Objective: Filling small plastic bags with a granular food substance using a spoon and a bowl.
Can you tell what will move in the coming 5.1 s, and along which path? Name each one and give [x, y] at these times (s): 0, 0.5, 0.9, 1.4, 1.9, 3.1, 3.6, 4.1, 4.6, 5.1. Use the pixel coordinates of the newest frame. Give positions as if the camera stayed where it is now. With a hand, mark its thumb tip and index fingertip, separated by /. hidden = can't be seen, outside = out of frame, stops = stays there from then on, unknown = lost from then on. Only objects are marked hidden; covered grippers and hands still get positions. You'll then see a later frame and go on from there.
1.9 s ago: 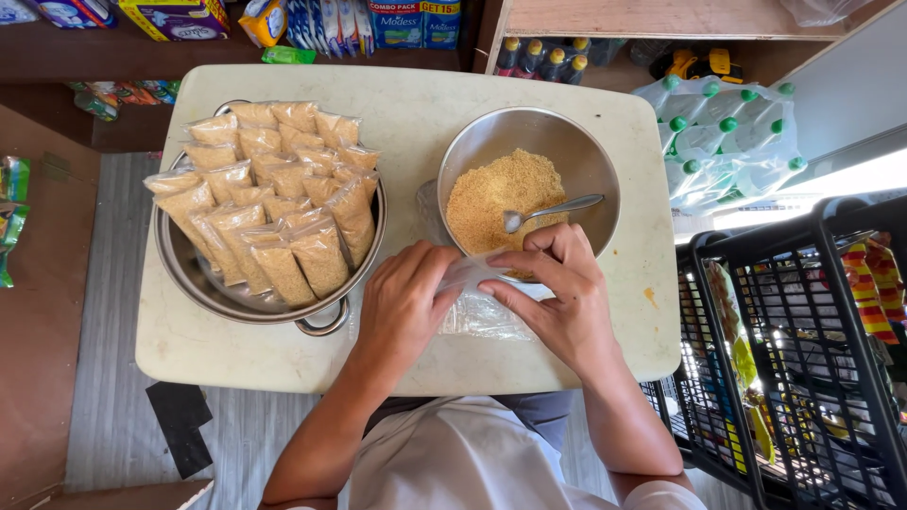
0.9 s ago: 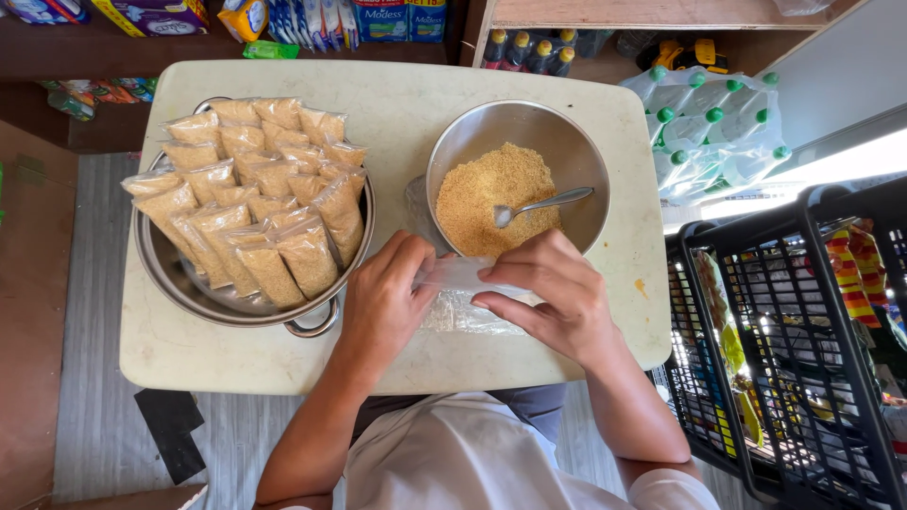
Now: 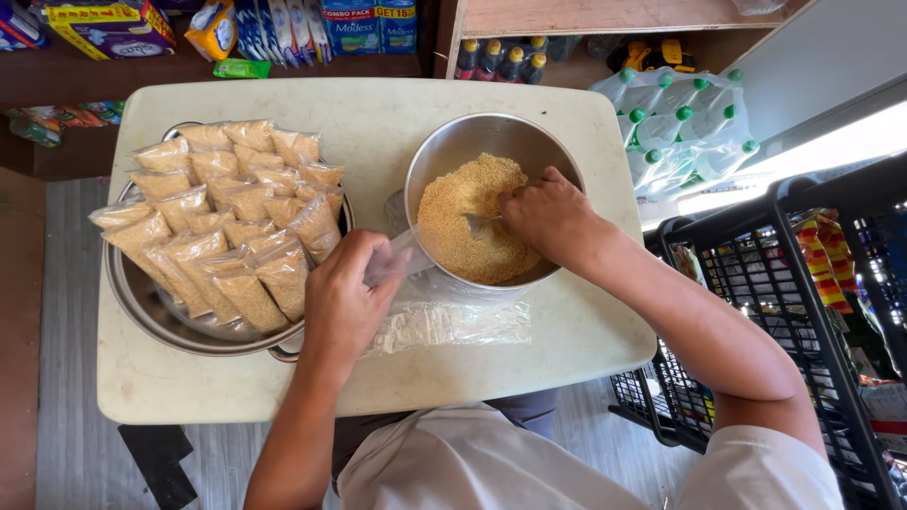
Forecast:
metal spoon: [492, 218] [474, 216] [510, 184] [516, 189] [469, 220] [475, 204] [509, 199] [524, 180] [475, 210] [514, 168]
small clear plastic bag: [395, 255] [412, 249] [416, 239] [425, 232] [438, 231] [418, 239] stops
left hand: [406, 256]/[381, 252] [410, 248]/[385, 253] [414, 246]/[389, 247] [417, 252]/[396, 241] [448, 253]/[424, 221] [432, 246]/[411, 226] [432, 246]/[414, 228] [441, 247]/[422, 229] stops
right hand: [532, 221]/[530, 222] [495, 220]/[483, 214] [543, 179]/[529, 170] [556, 182]/[532, 168] [498, 224]/[485, 208] [500, 186]/[486, 187] [545, 193]/[522, 193] [568, 166]/[544, 155] [517, 211]/[486, 191] [574, 166]/[550, 151]

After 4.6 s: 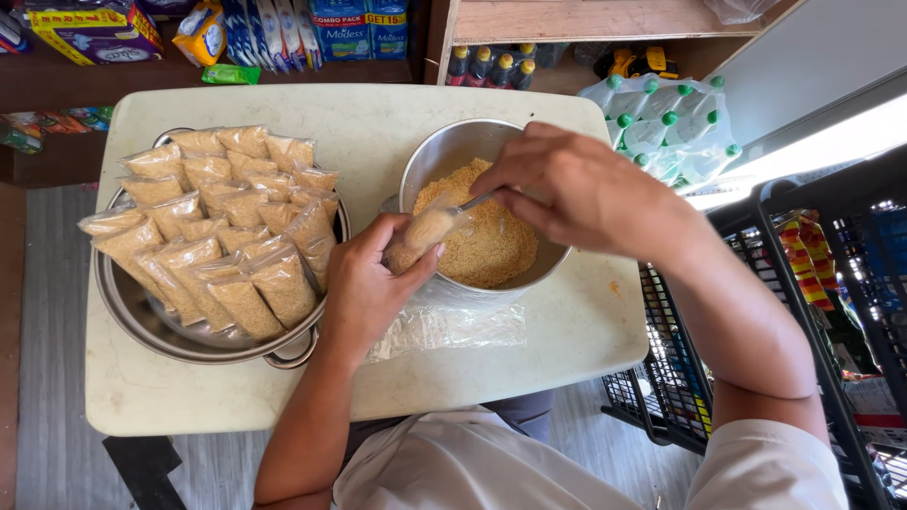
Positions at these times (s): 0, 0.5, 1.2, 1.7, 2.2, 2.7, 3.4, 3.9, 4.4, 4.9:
metal spoon: [469, 205] [507, 164] [481, 221] [521, 165] [488, 174] [456, 198] [469, 189] [473, 227] [509, 184] [511, 177]
right hand: [509, 206]/[479, 187] [564, 162]/[542, 147] [497, 218]/[488, 219] [552, 156]/[539, 143] [520, 166]/[504, 156] [505, 203]/[485, 182] [497, 181]/[488, 177] [490, 218]/[484, 221] [541, 181]/[522, 173] [545, 168]/[527, 161]

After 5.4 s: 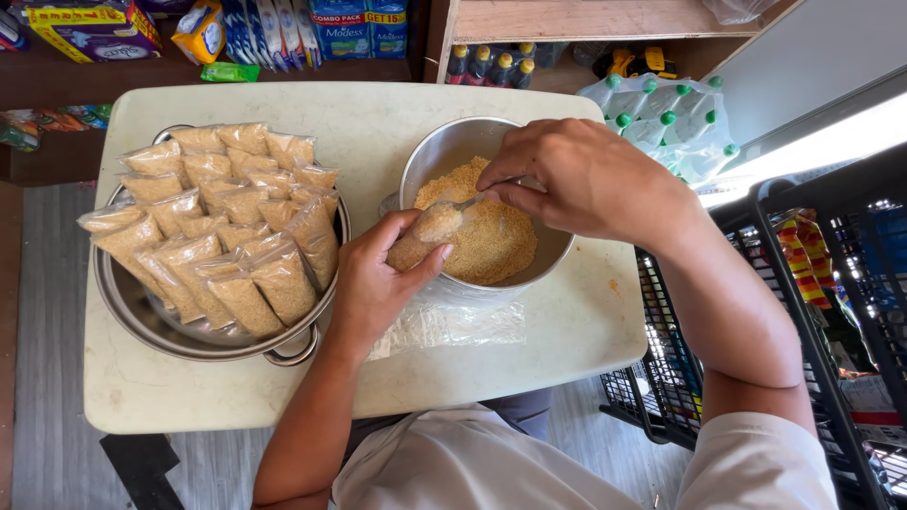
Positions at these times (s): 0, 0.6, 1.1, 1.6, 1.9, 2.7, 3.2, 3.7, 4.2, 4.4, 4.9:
metal spoon: [471, 203] [463, 205] [486, 190] [515, 165] [490, 208] [509, 203] [522, 173] [502, 189] [461, 220] [458, 208] [505, 170]
right hand: [504, 194]/[485, 185] [520, 220]/[481, 195] [544, 195]/[525, 179] [543, 159]/[533, 152] [528, 199]/[507, 182] [540, 196]/[520, 196] [559, 162]/[548, 148] [539, 182]/[518, 175] [499, 227]/[477, 209] [522, 226]/[486, 196] [545, 167]/[527, 156]

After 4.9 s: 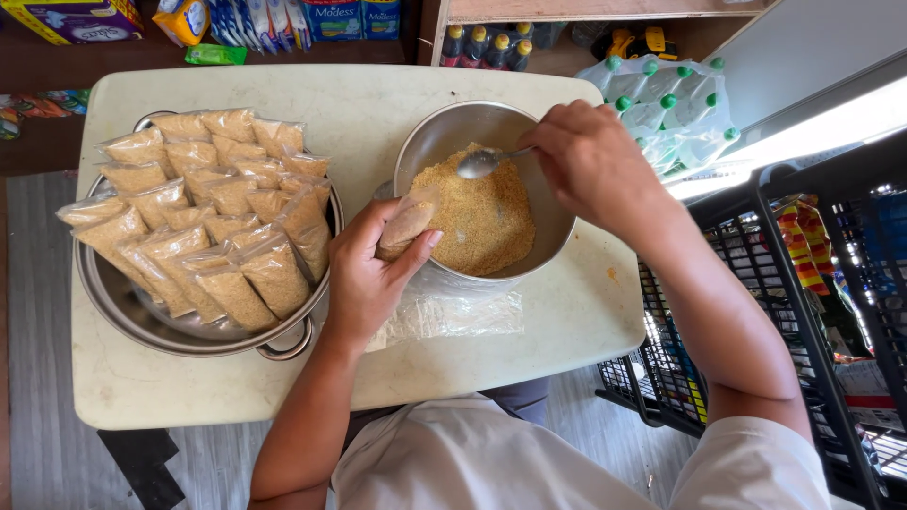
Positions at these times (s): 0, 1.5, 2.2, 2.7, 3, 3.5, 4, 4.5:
metal spoon: [503, 156] [517, 160] [493, 180] [458, 199] [485, 162] [466, 160] [498, 212] [507, 187]
small clear plastic bag: [407, 224] [421, 228] [429, 227] [420, 230] [418, 227] [409, 222] [409, 226] [423, 228]
left hand: [437, 232]/[415, 206] [452, 242]/[432, 205] [459, 247]/[436, 207] [456, 240]/[435, 198] [451, 239]/[431, 202] [438, 233]/[416, 202] [441, 237]/[417, 204] [452, 245]/[431, 206]
right hand: [544, 153]/[526, 142] [555, 146]/[530, 136] [535, 170]/[504, 166] [526, 212]/[477, 191] [554, 160]/[527, 160] [500, 154]/[486, 148] [528, 220]/[500, 201] [536, 174]/[509, 174]

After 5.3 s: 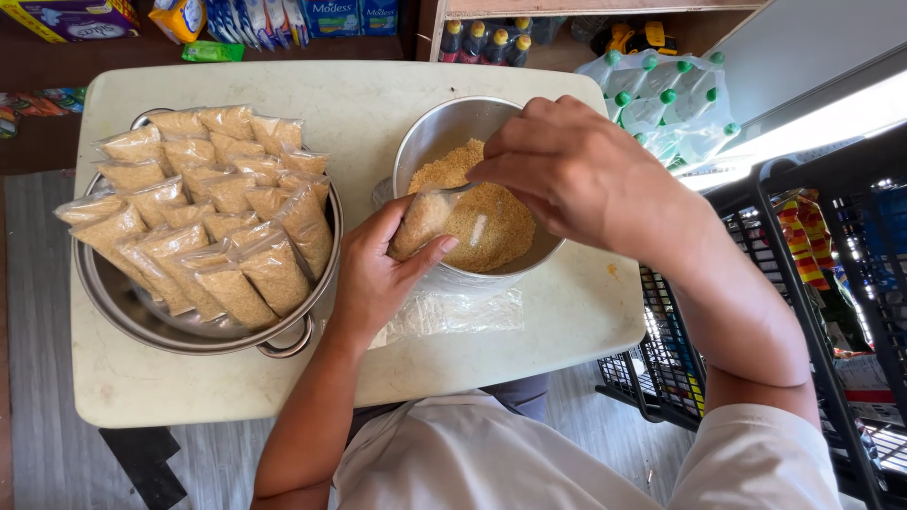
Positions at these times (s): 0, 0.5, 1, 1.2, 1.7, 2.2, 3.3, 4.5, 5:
metal spoon: [458, 190] [515, 165] [483, 213] [470, 218] [457, 228] stops
small clear plastic bag: [421, 224] [408, 215] [379, 216] [378, 222] [380, 225] [397, 265] [392, 259] [367, 310] [362, 305]
small clear plastic bag: [453, 312] [453, 312] [453, 312] [453, 312] [453, 312] [453, 312] [453, 312] [453, 312] [396, 325]
left hand: [454, 240]/[430, 200] [439, 230]/[413, 192] [408, 230]/[383, 195] [405, 231]/[384, 200] [379, 235]/[383, 212] [399, 292]/[392, 274] [391, 327]/[384, 285] [333, 324]/[330, 282] [330, 336]/[303, 297]
right hand: [509, 196]/[478, 177] [557, 164]/[535, 151] [506, 223]/[515, 210] [505, 222]/[510, 210] [434, 274]/[432, 254] [384, 312]/[385, 282] [391, 291]/[380, 283] [371, 377]/[362, 339] [390, 342]/[383, 321]

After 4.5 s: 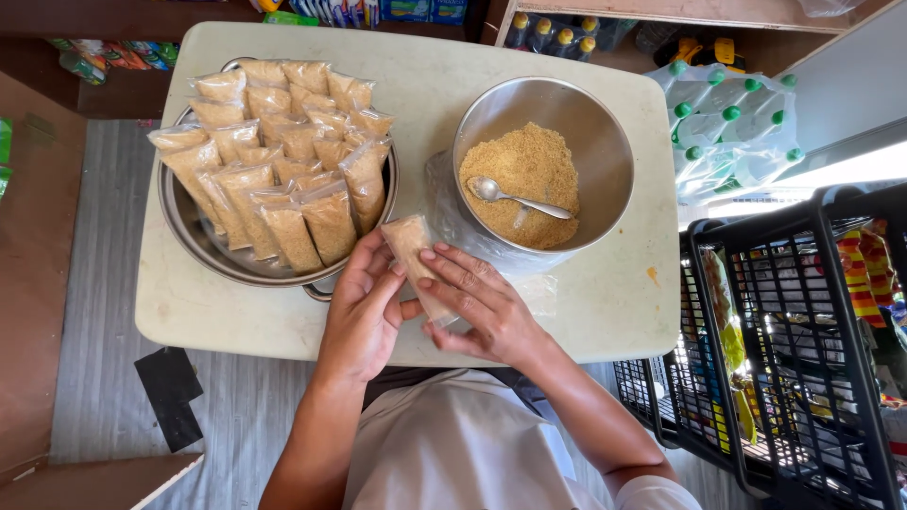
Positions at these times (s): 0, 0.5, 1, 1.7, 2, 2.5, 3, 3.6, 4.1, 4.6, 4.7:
small clear plastic bag: [421, 268] [416, 262] [300, 267] [259, 246] [249, 236] stops
small clear plastic bag: [522, 296] [443, 300] [369, 303] [377, 300] [389, 285] [483, 277] [482, 279] [482, 273] [488, 262] [514, 254] [514, 251]
left hand: [397, 266]/[398, 229] [395, 276]/[374, 237] [286, 288]/[252, 250] [259, 265]/[235, 220] [331, 270]/[316, 267] [466, 311]/[464, 268] [462, 289]/[460, 279] [450, 288]/[443, 260] [493, 296]/[464, 236] [487, 261]/[482, 247] [488, 263]/[482, 247]
right hand: [425, 321]/[425, 281] [447, 292]/[444, 270] [390, 290]/[375, 274] [395, 287]/[388, 275] [439, 280]/[428, 269] [527, 295]/[529, 271] [522, 299]/[526, 272] [536, 292]/[535, 277] [533, 266]/[534, 273] [507, 286]/[548, 251] [504, 285]/[542, 253]

